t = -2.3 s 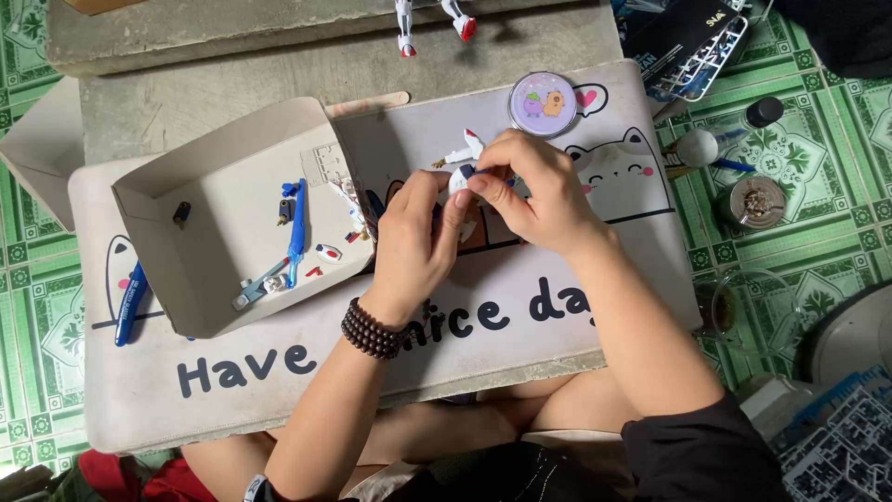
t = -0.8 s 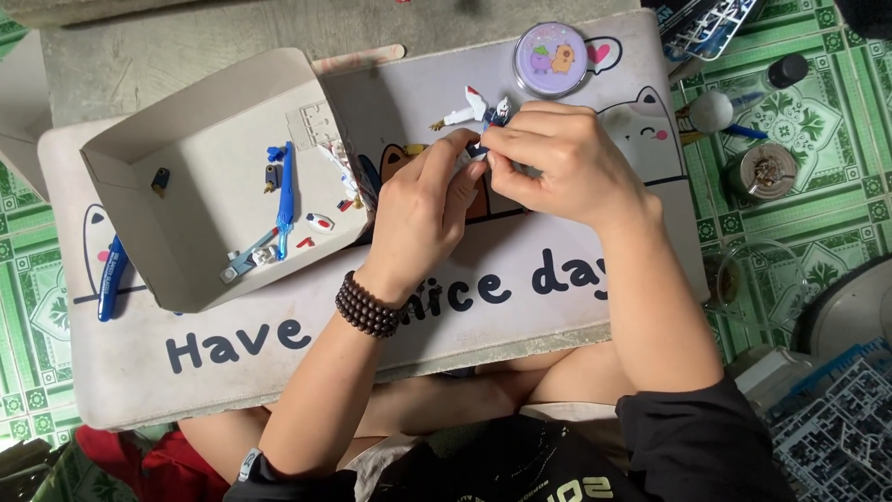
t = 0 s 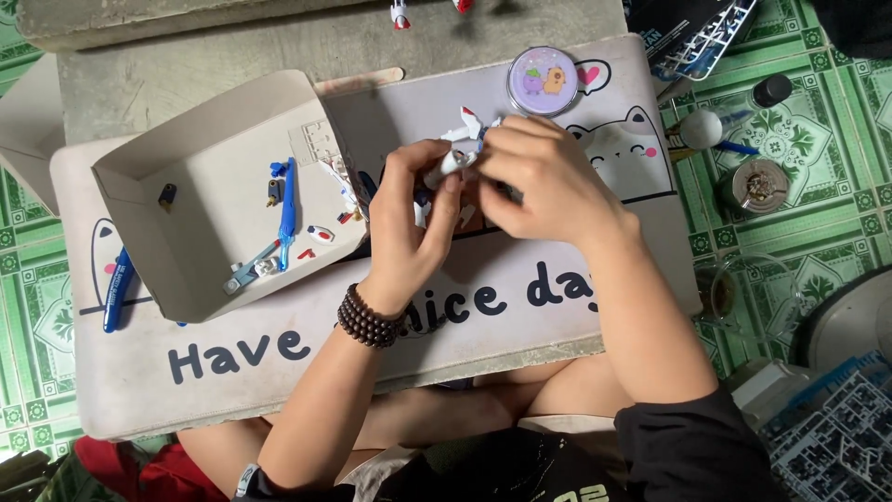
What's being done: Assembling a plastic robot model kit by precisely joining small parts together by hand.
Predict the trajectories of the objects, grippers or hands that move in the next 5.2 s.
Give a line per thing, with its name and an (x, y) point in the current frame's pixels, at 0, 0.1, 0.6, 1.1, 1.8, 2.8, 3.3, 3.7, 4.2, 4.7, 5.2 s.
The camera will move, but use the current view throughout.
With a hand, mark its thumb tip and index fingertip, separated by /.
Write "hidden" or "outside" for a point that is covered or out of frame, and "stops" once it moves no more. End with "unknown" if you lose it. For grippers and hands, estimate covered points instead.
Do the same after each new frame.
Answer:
white armor piece: (449, 166) (458, 162) (485, 160) (474, 171) hidden hidden hidden hidden hidden hidden hidden
left hand: (449, 178)/(441, 147) (455, 174)/(451, 144) (455, 178)/(469, 205) (449, 181)/(469, 215) (418, 153)/(442, 149) (429, 159)/(440, 127) (434, 158)/(458, 157) (423, 155)/(453, 156) (447, 154)/(447, 138) (435, 150)/(453, 141) (435, 155)/(446, 150)
right hand: (479, 178)/(490, 186) (471, 164)/(458, 150) (464, 167)/(462, 155) (474, 143)/(472, 161) (452, 168)/(465, 182) (457, 168)/(441, 150) (454, 164)/(444, 141) (457, 155)/(442, 141) (457, 167)/(458, 143) (458, 152)/(451, 143) (452, 161)/(453, 153)

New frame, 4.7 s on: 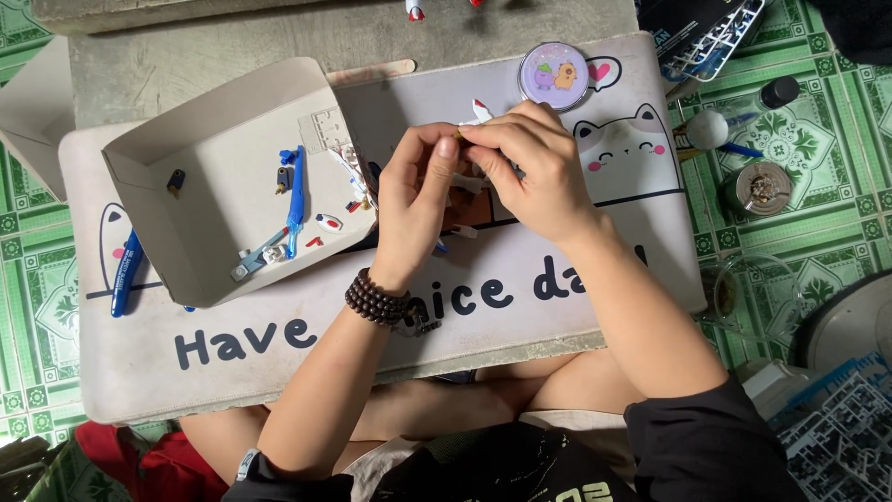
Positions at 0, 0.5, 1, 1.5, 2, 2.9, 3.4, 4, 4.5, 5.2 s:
blue and gold robot foot: (459, 135) (466, 147) (464, 150) (469, 158) (460, 144) (467, 152) (472, 152) (466, 164) (464, 165) hidden
left hand: (447, 141)/(465, 133) (447, 146)/(458, 141) (449, 146)/(461, 147) (456, 152)/(467, 153) (460, 153)/(466, 133) (463, 160)/(472, 142) (466, 160)/(479, 135) (477, 166)/(474, 158) (476, 161)/(474, 157) (459, 150)/(461, 170)
right hand: (470, 143)/(464, 135) (463, 152)/(465, 144) (463, 154)/(464, 149) (462, 168)/(469, 160) (472, 155)/(465, 153) (470, 156)/(469, 159) (474, 152)/(477, 161) (479, 159)/(484, 170) (476, 163)/(486, 175) (469, 159)/(467, 168)

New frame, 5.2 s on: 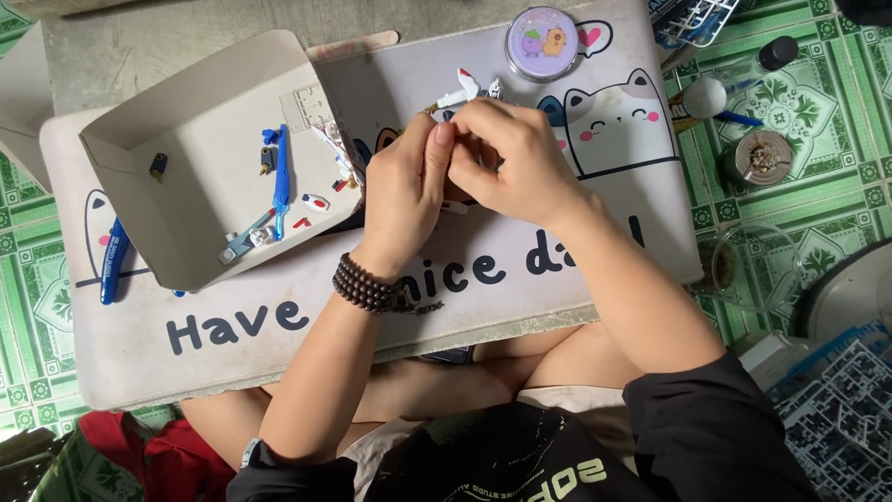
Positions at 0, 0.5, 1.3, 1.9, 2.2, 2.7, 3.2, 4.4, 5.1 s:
blue and gold robot foot: hidden hidden (448, 119) (460, 133) (479, 102) (452, 129) (457, 115) hidden (454, 158)
left hand: (444, 126)/(448, 148) (441, 123)/(445, 156) (432, 130)/(444, 163) (466, 167)/(413, 110) (477, 392)/(449, 347) (431, 237)/(401, 181) (457, 132)/(465, 154) (445, 129)/(468, 155) (460, 166)/(459, 151)
right hand: (456, 136)/(453, 145) (451, 141)/(448, 140) (456, 147)/(441, 164) (473, 111)/(473, 136) (500, 83)/(498, 111) (462, 113)/(470, 134) (465, 119)/(466, 138) (457, 118)/(467, 131) (455, 152)/(477, 165)

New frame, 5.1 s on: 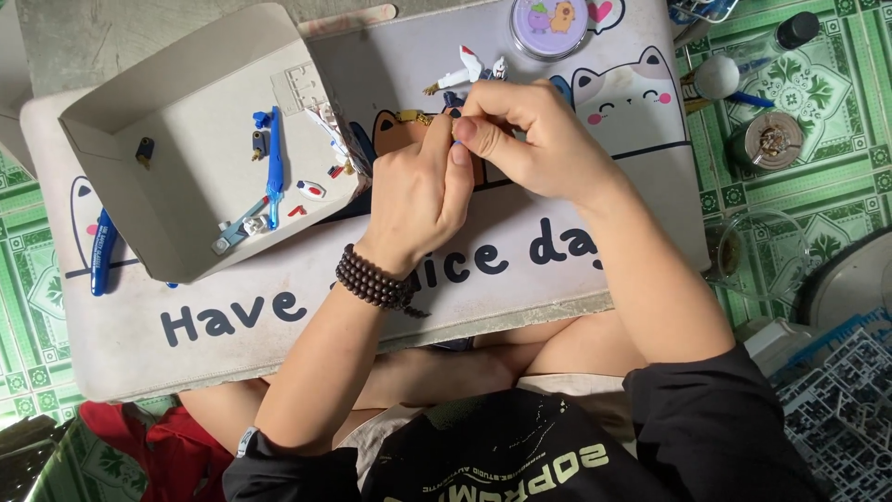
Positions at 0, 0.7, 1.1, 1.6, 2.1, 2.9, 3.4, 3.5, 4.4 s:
blue and gold robot foot: (454, 139) (408, 215) stops
left hand: (460, 148)/(459, 132) (433, 169)/(431, 163) (477, 368)/(474, 330) (443, 276)/(531, 299) (443, 354)/(436, 342) (474, 349)/(451, 326) (480, 345)/(454, 322) (481, 341)/(456, 322) (404, 172)/(404, 126)
right hand: (455, 133)/(479, 147) (446, 113)/(453, 138) (438, 97)/(443, 97) (434, 99)/(439, 100) (434, 102)/(439, 103) (425, 122)/(428, 129) (429, 118)/(430, 124) (429, 118)/(430, 124) (444, 123)/(444, 133)

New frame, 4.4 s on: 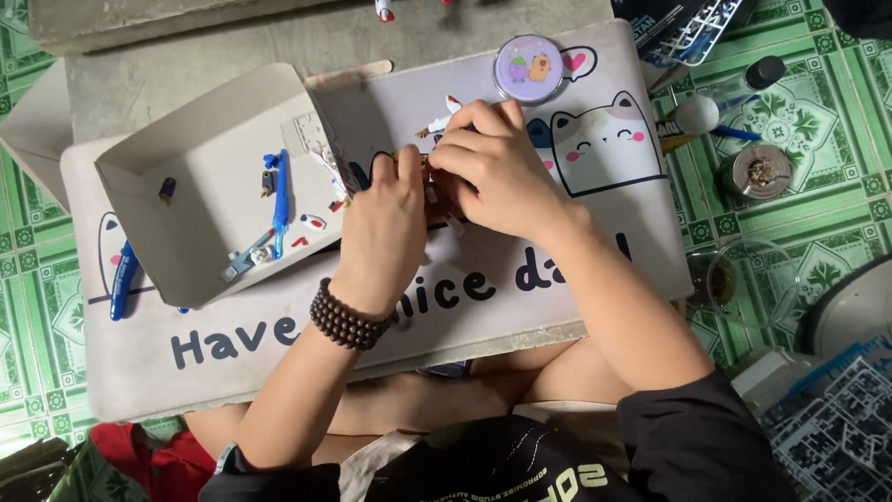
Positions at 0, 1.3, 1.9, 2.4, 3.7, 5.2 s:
white robot leg with blue foot: hidden (446, 150) (461, 129) (449, 153) (448, 129) (428, 168)
left hand: (404, 207)/(403, 166) (393, 153)/(407, 156) (422, 170)/(409, 169) (433, 167)/(437, 188) (433, 190)/(431, 169) (411, 163)/(427, 176)
right hand: (438, 163)/(437, 173) (455, 150)/(443, 145) (460, 123)/(456, 120) (450, 155)/(439, 159) (449, 137)/(447, 122) (441, 163)/(435, 159)

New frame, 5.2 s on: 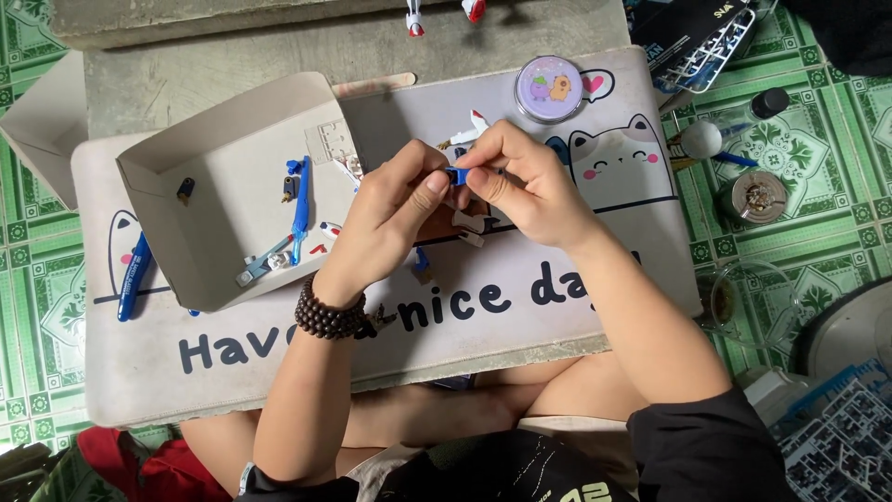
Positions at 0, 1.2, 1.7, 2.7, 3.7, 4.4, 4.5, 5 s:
white robot leg with blue foot: (456, 176) (456, 156) (455, 158) (443, 139) (462, 180) (456, 166) (459, 166) hidden
left hand: (442, 171)/(454, 184) (445, 173)/(447, 154) (447, 175)/(449, 159) (435, 149)/(435, 134) (447, 176)/(454, 186) (434, 169)/(430, 170) (432, 187)/(426, 187) (415, 211)/(417, 206)
right hand: (468, 172)/(461, 167) (465, 157)/(461, 153) (464, 154)/(462, 153) (457, 177)/(463, 174) (454, 184)/(441, 157) (448, 171)/(440, 150) (450, 174)/(442, 154) (448, 187)/(442, 183)

